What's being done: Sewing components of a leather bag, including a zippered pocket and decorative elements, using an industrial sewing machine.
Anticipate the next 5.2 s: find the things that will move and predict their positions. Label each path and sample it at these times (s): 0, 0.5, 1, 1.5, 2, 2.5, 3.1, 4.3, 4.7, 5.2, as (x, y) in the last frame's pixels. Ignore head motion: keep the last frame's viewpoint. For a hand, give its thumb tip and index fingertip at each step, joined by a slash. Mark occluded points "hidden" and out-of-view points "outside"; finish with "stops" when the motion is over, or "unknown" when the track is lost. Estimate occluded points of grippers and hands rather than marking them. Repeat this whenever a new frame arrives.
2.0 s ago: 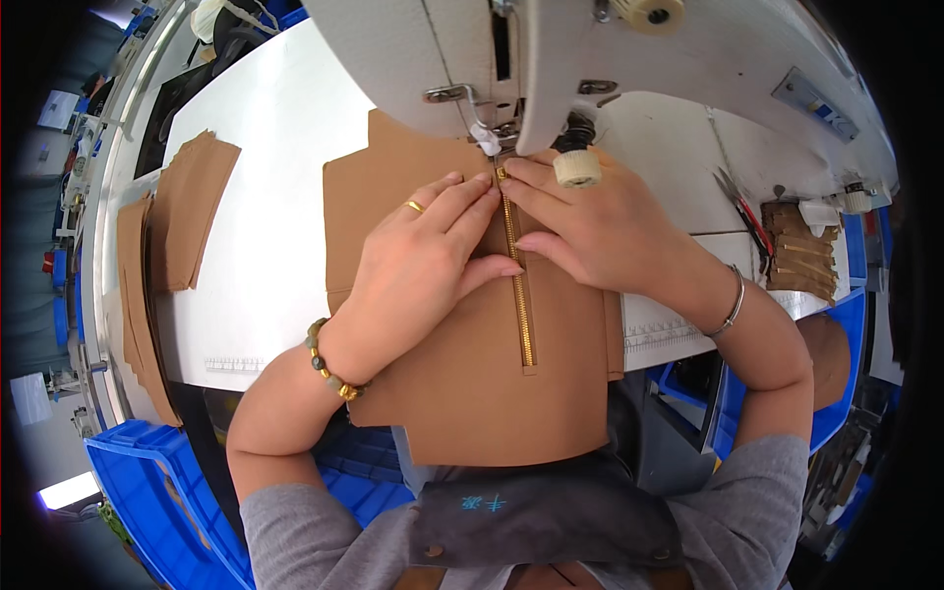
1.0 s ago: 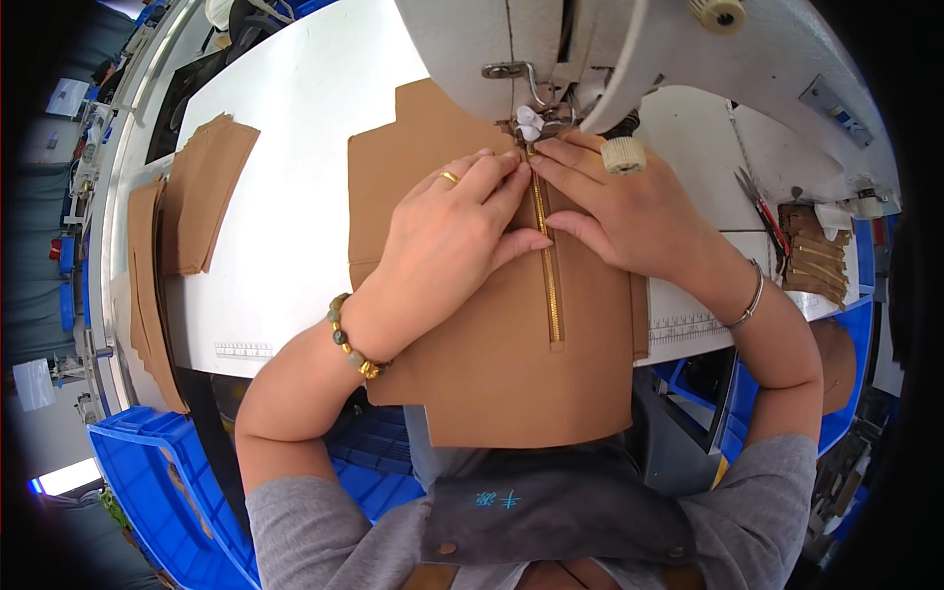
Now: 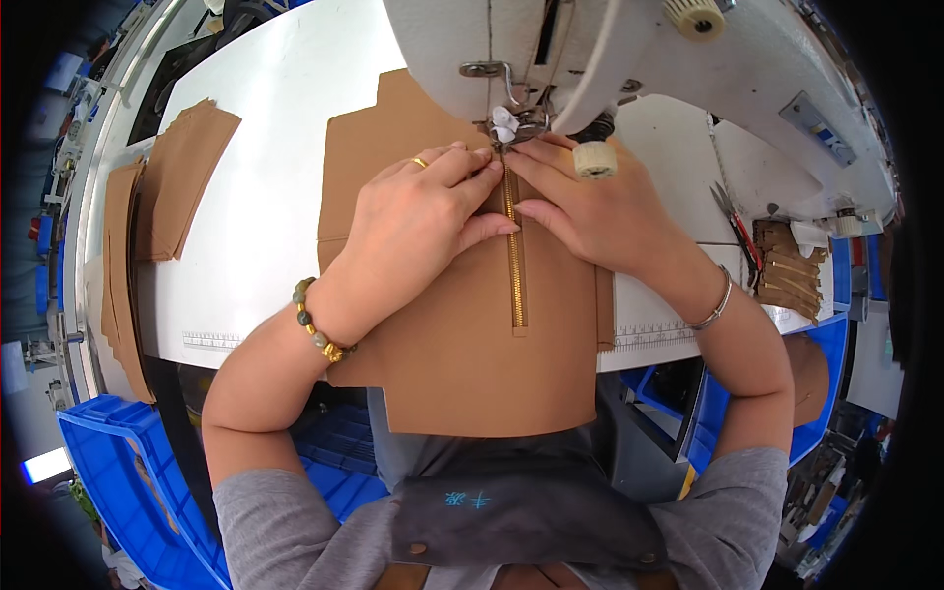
brown leather panel with gold zipper: (472, 257) (467, 248) (462, 244) (458, 241) (469, 255) (471, 253) (472, 256) (470, 251) (469, 251) (470, 228)
left hand: (504, 228)/(493, 164) (511, 388)/(502, 271) (482, 310)/(437, 348) (482, 304)/(440, 352) (490, 381)/(521, 334) (486, 385)/(517, 335) (520, 420)/(512, 343) (502, 351)/(499, 248) (507, 354)/(498, 235) (500, 323)/(498, 202)
right hand: (522, 209)/(523, 170) (572, 229)/(580, 209) (564, 351)/(562, 335) (541, 358)/(528, 336) (539, 377)/(529, 349) (546, 375)/(529, 357) (625, 345)/(626, 338) (532, 302)/(514, 216) (536, 317)/(526, 229) (535, 303)/(528, 216)

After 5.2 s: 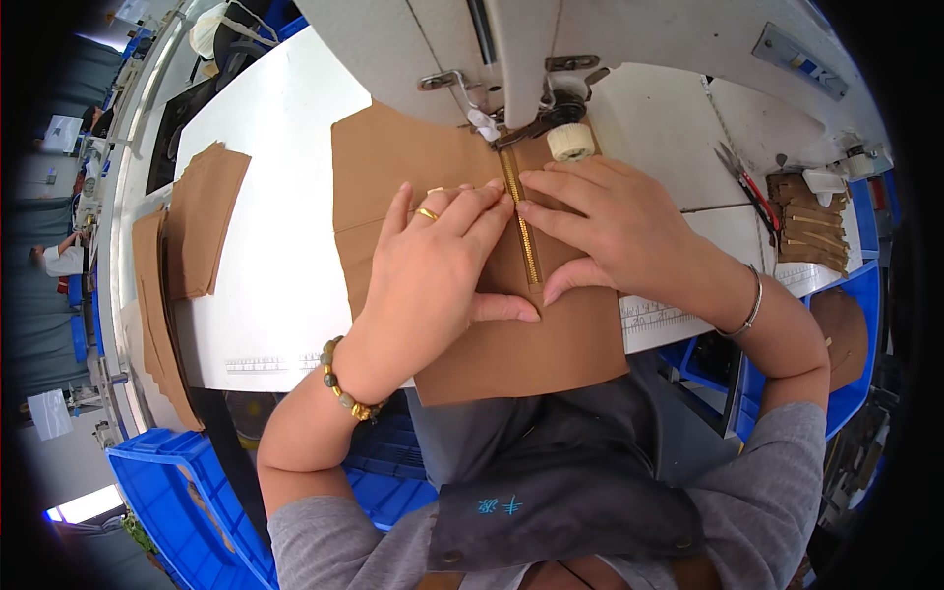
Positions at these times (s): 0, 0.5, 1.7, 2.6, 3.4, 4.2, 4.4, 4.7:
brown leather panel with gold zipper: (479, 229) (483, 192) (470, 167) (470, 164) (456, 139) (453, 139) stops
left hand: (522, 317)/(502, 199) (514, 264)/(491, 162) (512, 272)/(491, 201) (519, 285)/(502, 203) (516, 244)/(487, 160) (520, 251)/(497, 172) (519, 241)/(495, 163) (517, 232)/(492, 158)
right hand: (555, 293)/(534, 208) (548, 269)/(527, 189) (539, 229)/(528, 189) (542, 235)/(531, 203) (537, 222)/(522, 172) (541, 228)/(523, 172) (538, 220)/(522, 165) (538, 216)/(523, 161)

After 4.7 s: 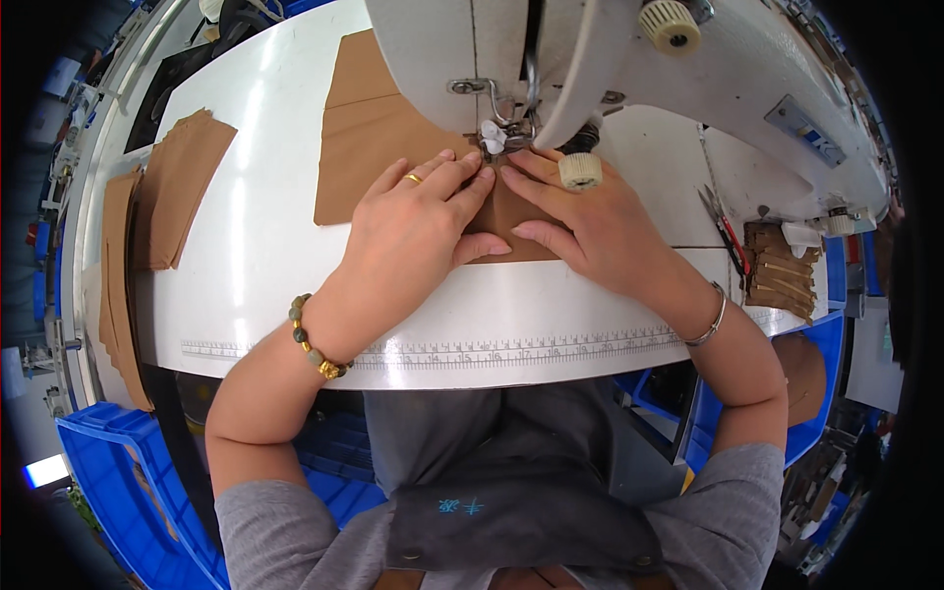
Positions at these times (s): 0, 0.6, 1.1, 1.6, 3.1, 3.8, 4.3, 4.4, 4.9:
brown leather panel with gold zipper: (445, 139) (446, 137) (436, 133) (440, 132) (445, 150) (567, 181) stops
left hand: (495, 246)/(483, 170) (496, 244)/(483, 169) (504, 237)/(488, 171) (506, 234)/(491, 169) (555, 220)/(557, 170) (459, 266)/(499, 241) (498, 246)/(539, 208) (503, 231)/(538, 185) (500, 223)/(533, 173)
right hand: (519, 233)/(512, 177) (522, 231)/(516, 176) (849, 210)/(862, 192) (869, 215)/(864, 200) (871, 216)/(868, 198) unknown

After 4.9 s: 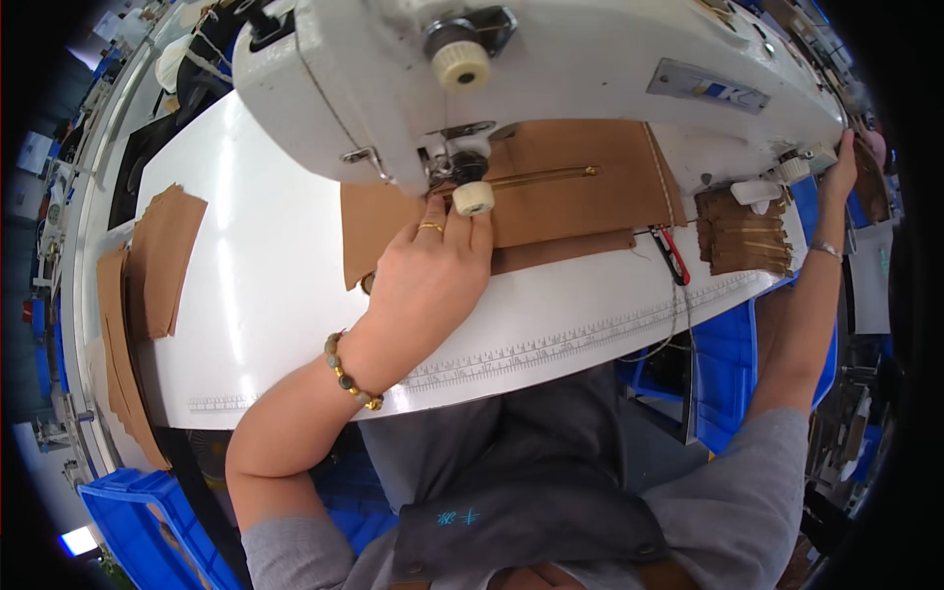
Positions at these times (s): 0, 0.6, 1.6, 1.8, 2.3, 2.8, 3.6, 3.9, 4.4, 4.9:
brown leather panel with gold zipper: (509, 192) (512, 186) (532, 190) (520, 207) (519, 219) (531, 219) (535, 217) (529, 210) (495, 190) (492, 198)
left hand: (450, 250)/(471, 198) (448, 242)/(468, 197) (456, 241)/(463, 214) (461, 242)/(475, 203) (474, 263)/(472, 229) (464, 260)/(472, 236) (417, 267)/(440, 216) (422, 267)/(441, 222) (385, 234)/(406, 212) (396, 276)/(420, 221)
right hand: (845, 133)/(828, 124) (716, 238)/(721, 221) (522, 334)/(500, 301) (583, 332)/(570, 299) (850, 129)/(847, 121) unknown

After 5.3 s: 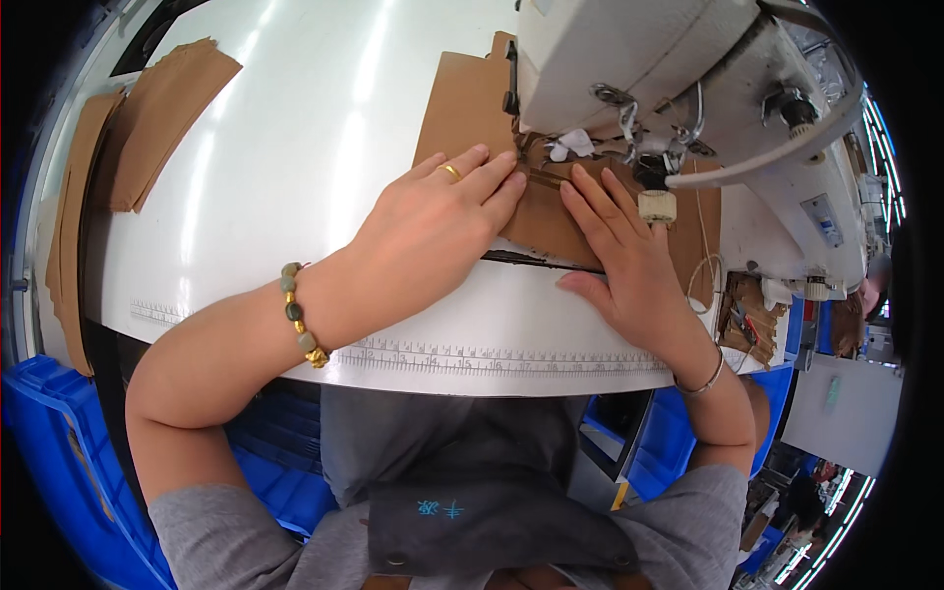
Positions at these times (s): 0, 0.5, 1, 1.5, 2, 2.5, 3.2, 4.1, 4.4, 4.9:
brown leather panel with gold zipper: (568, 180) (567, 185) (562, 180) (560, 171) (561, 172) (562, 170) (583, 187) (607, 184) (607, 189) (594, 190)
left hand: (466, 214)/(514, 173) (483, 214)/(520, 172) (485, 210)/(516, 168) (494, 216)/(517, 168) (501, 218)/(519, 174) (503, 219)/(519, 176) (471, 215)/(516, 177) (481, 176)/(464, 175) (492, 207)/(486, 182) (484, 225)/(503, 179)
right hand: (556, 286)/(567, 191) (762, 304)/(773, 250) (871, 255)/(863, 244) (876, 273)/(865, 261) (873, 268)/(859, 261) (870, 276)/(864, 267) (827, 310)/(830, 286) (565, 207)/(553, 185) (553, 228)/(549, 199) (521, 241)/(531, 183)

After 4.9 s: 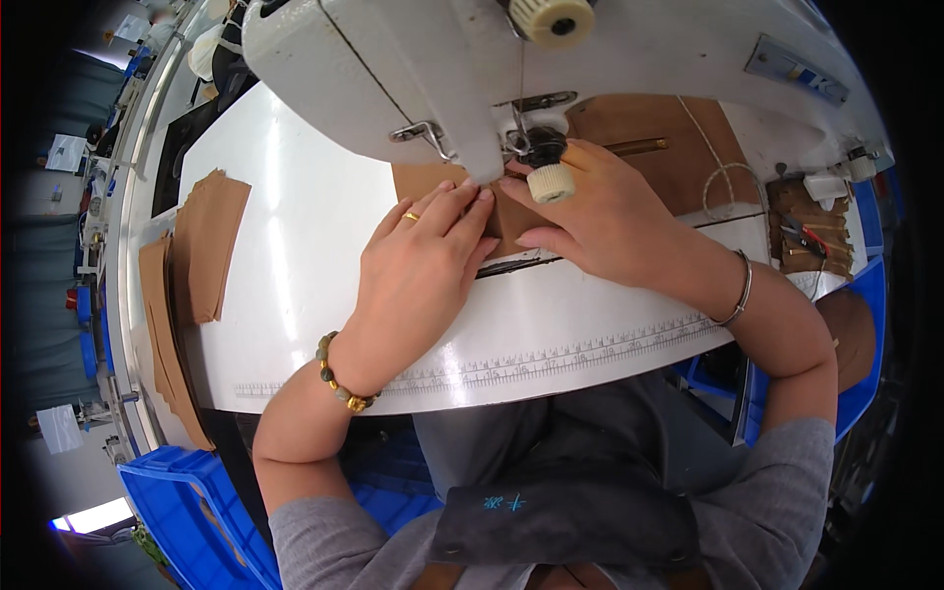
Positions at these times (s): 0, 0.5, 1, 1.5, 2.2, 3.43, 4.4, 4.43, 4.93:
brown leather panel with gold zipper: (575, 165) (576, 161) (578, 159) (579, 158) (597, 168) (567, 292) stops
left hand: (485, 243)/(484, 196) (489, 241)/(484, 193) (487, 235)/(483, 188) (483, 229)/(482, 191) (469, 213)/(467, 181) (506, 282)/(487, 208) (514, 283)/(491, 202) stops
right hand: (527, 243)/(511, 188) (530, 239)/(520, 191) (530, 235)/(519, 185) (529, 231)/(517, 181) (527, 262)/(519, 207) (533, 278)/(514, 203) (540, 271)/(523, 188) stops

